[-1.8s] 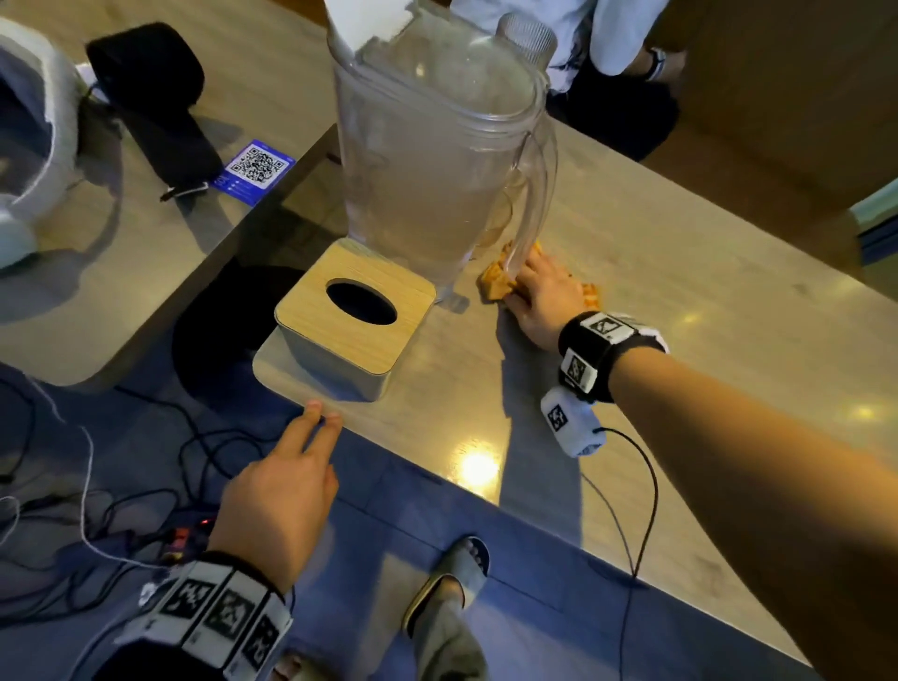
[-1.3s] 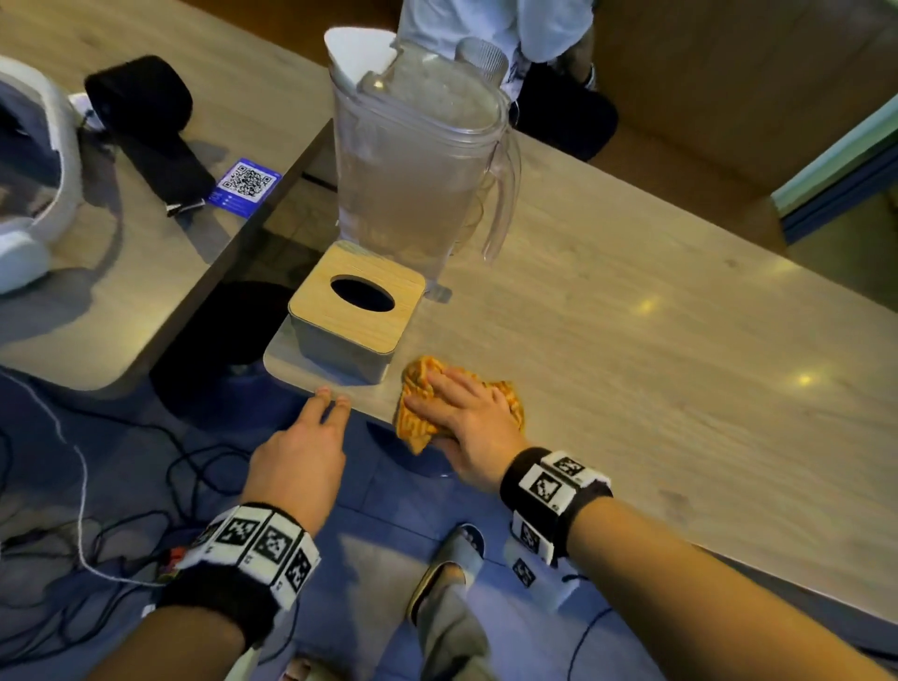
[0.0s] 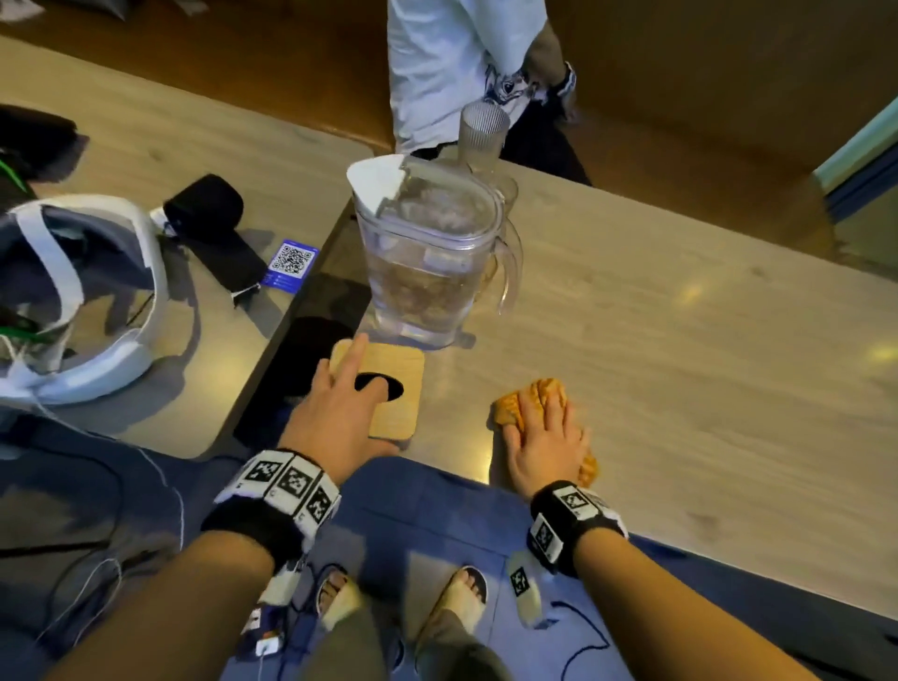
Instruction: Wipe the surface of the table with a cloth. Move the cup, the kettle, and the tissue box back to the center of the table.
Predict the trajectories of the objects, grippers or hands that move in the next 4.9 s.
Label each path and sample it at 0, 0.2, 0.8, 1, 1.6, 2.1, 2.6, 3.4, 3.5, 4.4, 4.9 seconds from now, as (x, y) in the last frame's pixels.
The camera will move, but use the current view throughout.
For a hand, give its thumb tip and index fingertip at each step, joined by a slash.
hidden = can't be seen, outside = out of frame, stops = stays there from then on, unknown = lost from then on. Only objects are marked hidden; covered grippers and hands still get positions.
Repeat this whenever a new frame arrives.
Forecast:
orange patterned cloth: (540, 421) (424, 444) (444, 385) (440, 409) (373, 406) (494, 430) (501, 434) (585, 257) (586, 216) (494, 151) (479, 163)
tissue box with wooden lid: (379, 389) (292, 432) (279, 452) (272, 455) (224, 431) (341, 393) (389, 371) stops
tall ribbed clear cup: (483, 133) (483, 133) (483, 133) (483, 133) (483, 133) (483, 133) (483, 133) (483, 133) (483, 133) (466, 57) (442, 62)
left hand: (400, 447)/(383, 400) (316, 508)/(298, 453) (291, 524)/(278, 476) (283, 530)/(271, 477) (236, 512)/(218, 457) (341, 468)/(340, 414) (394, 436)/(398, 377) (475, 49)/(476, 40) (482, 37)/(482, 28) (486, 75)/(465, 38) (465, 76)/(441, 40)
right hand: (510, 422)/(522, 393) (400, 470)/(399, 430) (436, 412)/(429, 375) (421, 432)/(417, 397) (354, 445)/(331, 412) (474, 457)/(472, 416) (500, 467)/(504, 420) (582, 276)/(579, 254) (585, 235)/(580, 213) (481, 165)/(467, 143) (473, 184)/(448, 174)

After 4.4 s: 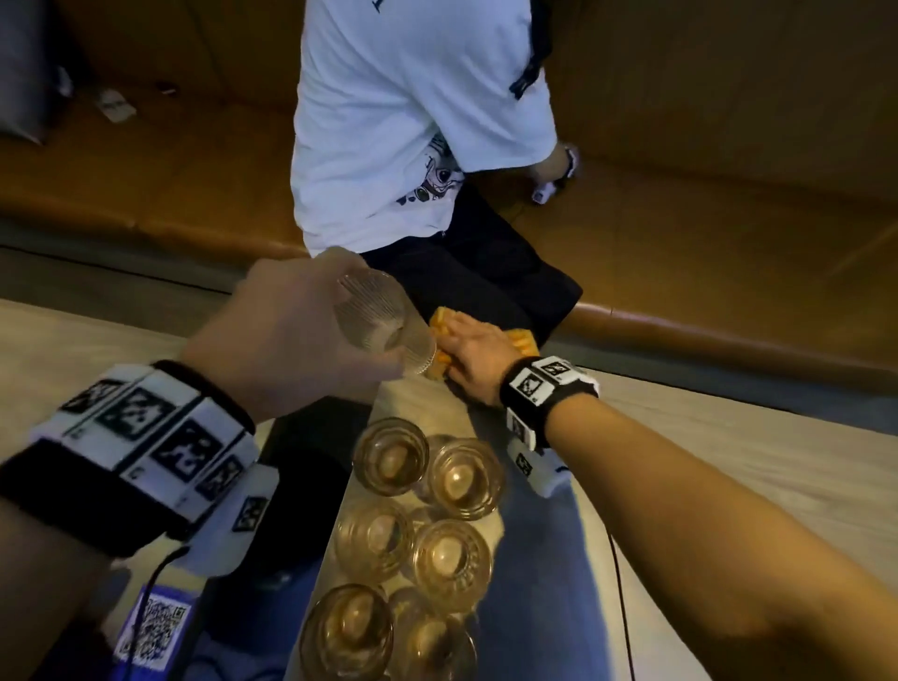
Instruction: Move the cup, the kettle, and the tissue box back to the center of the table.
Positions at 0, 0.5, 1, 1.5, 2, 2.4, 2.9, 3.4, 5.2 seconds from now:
orange patterned cloth: (470, 344) (449, 372) (481, 358) (483, 386) (554, 366) (566, 440) (558, 655) outside (549, 417)
tall ribbed clear cup: (382, 320) (342, 335) (396, 321) (390, 344) (444, 383) stops
left hand: (415, 371)/(379, 275) (374, 385)/(335, 289) (431, 378)/(396, 277) (427, 402)/(401, 308) (473, 436)/(460, 342) (482, 455)/(460, 326) unknown
right hand: (451, 371)/(429, 334) (441, 406)/(402, 395) (482, 341)/(470, 347) (492, 427)/(448, 423) (565, 398)/(546, 359) (564, 479)/(530, 434) outside/(499, 675) outside (577, 456)/(558, 451)

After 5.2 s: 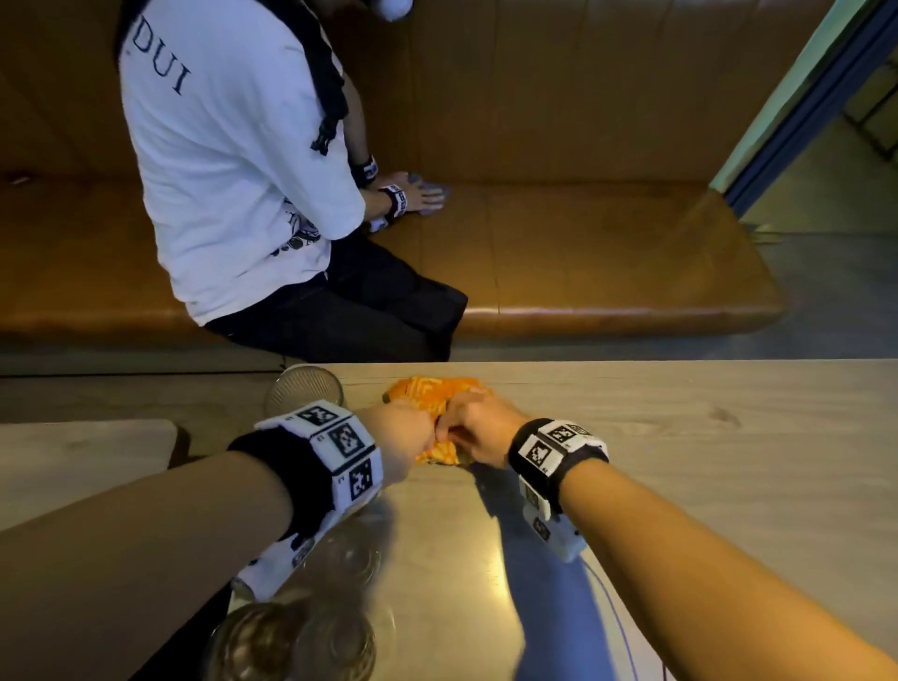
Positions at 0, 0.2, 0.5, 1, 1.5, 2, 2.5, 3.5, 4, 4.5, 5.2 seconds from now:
clear pitcher with white spout: outside outside outside outside outside outside outside (873, 563) (838, 537) (851, 547) (841, 532)
right hand: (453, 437)/(437, 438) (458, 389)/(447, 348) (483, 413)/(466, 392) outside/(245, 650) outside outside outside outside outside outside outside

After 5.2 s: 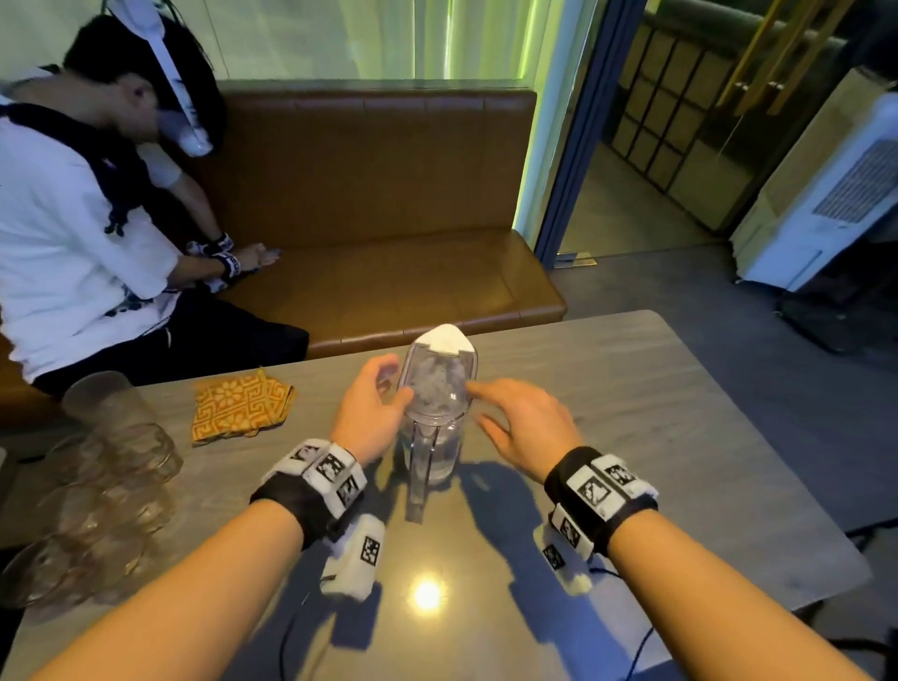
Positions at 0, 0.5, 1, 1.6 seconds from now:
left hand: (418, 392)/(402, 359) (414, 405)/(415, 366) (411, 397)/(405, 353) (406, 411)/(393, 350)
right hand: (480, 418)/(466, 375) (456, 401)/(456, 358) (457, 410)/(462, 355) (458, 399)/(455, 341)

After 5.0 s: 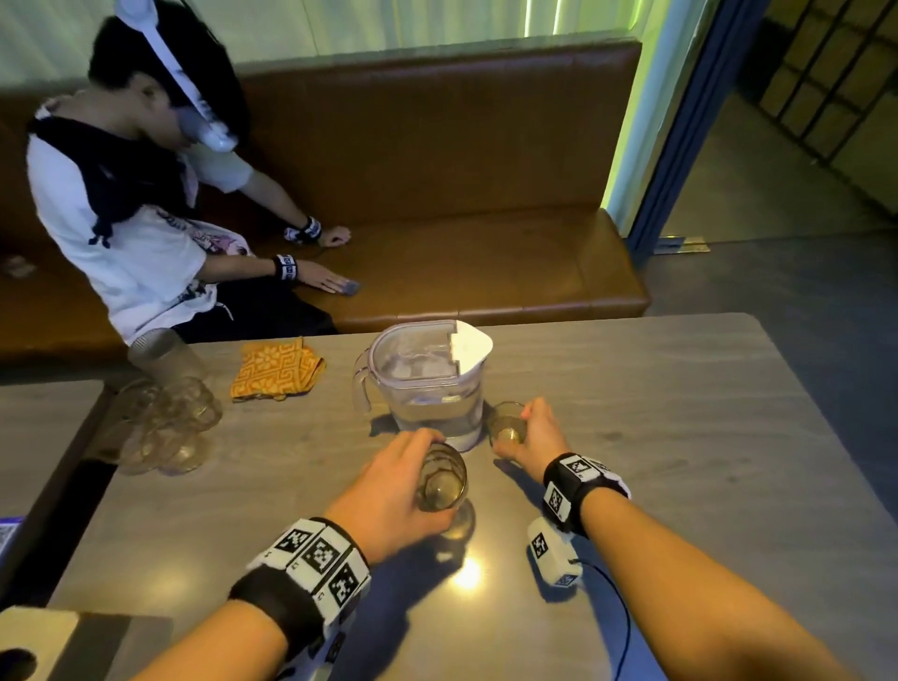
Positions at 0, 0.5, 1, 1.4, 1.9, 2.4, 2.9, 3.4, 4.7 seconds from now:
small dark-tinted glass: (439, 477) (569, 454) (555, 424) stops
small clear glass: (137, 449) (137, 449) (137, 449) (137, 449) (137, 449) (137, 449) (137, 449) (144, 450) (506, 489)
small clear glass: (180, 449) (180, 449) (180, 449) (180, 449) (180, 449) (180, 449) (180, 449) (178, 456) (569, 482)
left hand: (460, 514)/(449, 439) (586, 473)/(556, 416) (528, 472)/(511, 427) (526, 469)/(511, 423) (492, 475)/(495, 435) (98, 513)/(99, 488) (70, 474)/(45, 429) (134, 462)/(111, 428) (520, 517)/(504, 455)
right hand: (493, 450)/(521, 419) (556, 493)/(569, 422) (542, 452)/(559, 403) (539, 450)/(564, 391) (498, 461)/(501, 421) (190, 483)/(206, 456) (132, 460)/(172, 426) (108, 472)/(159, 434) (551, 496)/(584, 460)

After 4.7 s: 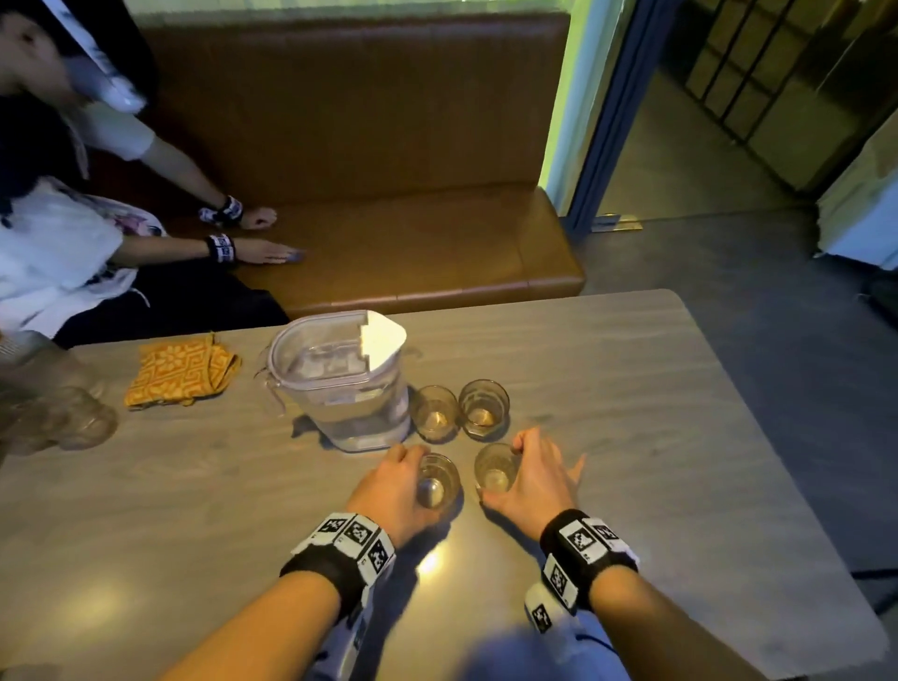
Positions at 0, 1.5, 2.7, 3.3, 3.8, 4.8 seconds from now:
small clear glass: (435, 483) (440, 461) stops
small dark-tinted glass: (21, 421) (21, 421) (17, 416) (24, 442) (356, 516) (447, 539)
small clear glass: (80, 420) (80, 420) (72, 415) (124, 461) (473, 523) (508, 528)
left hand: (446, 513)/(431, 449) (422, 475)/(412, 439) (13, 434)/outside outside (368, 578)/(350, 483) (473, 568)/(439, 500)
right hand: (478, 488)/(510, 449) (443, 490)/(460, 483) (18, 441)/(52, 405) (51, 501)/(101, 449) (435, 568)/(485, 526) (489, 573)/(520, 515)

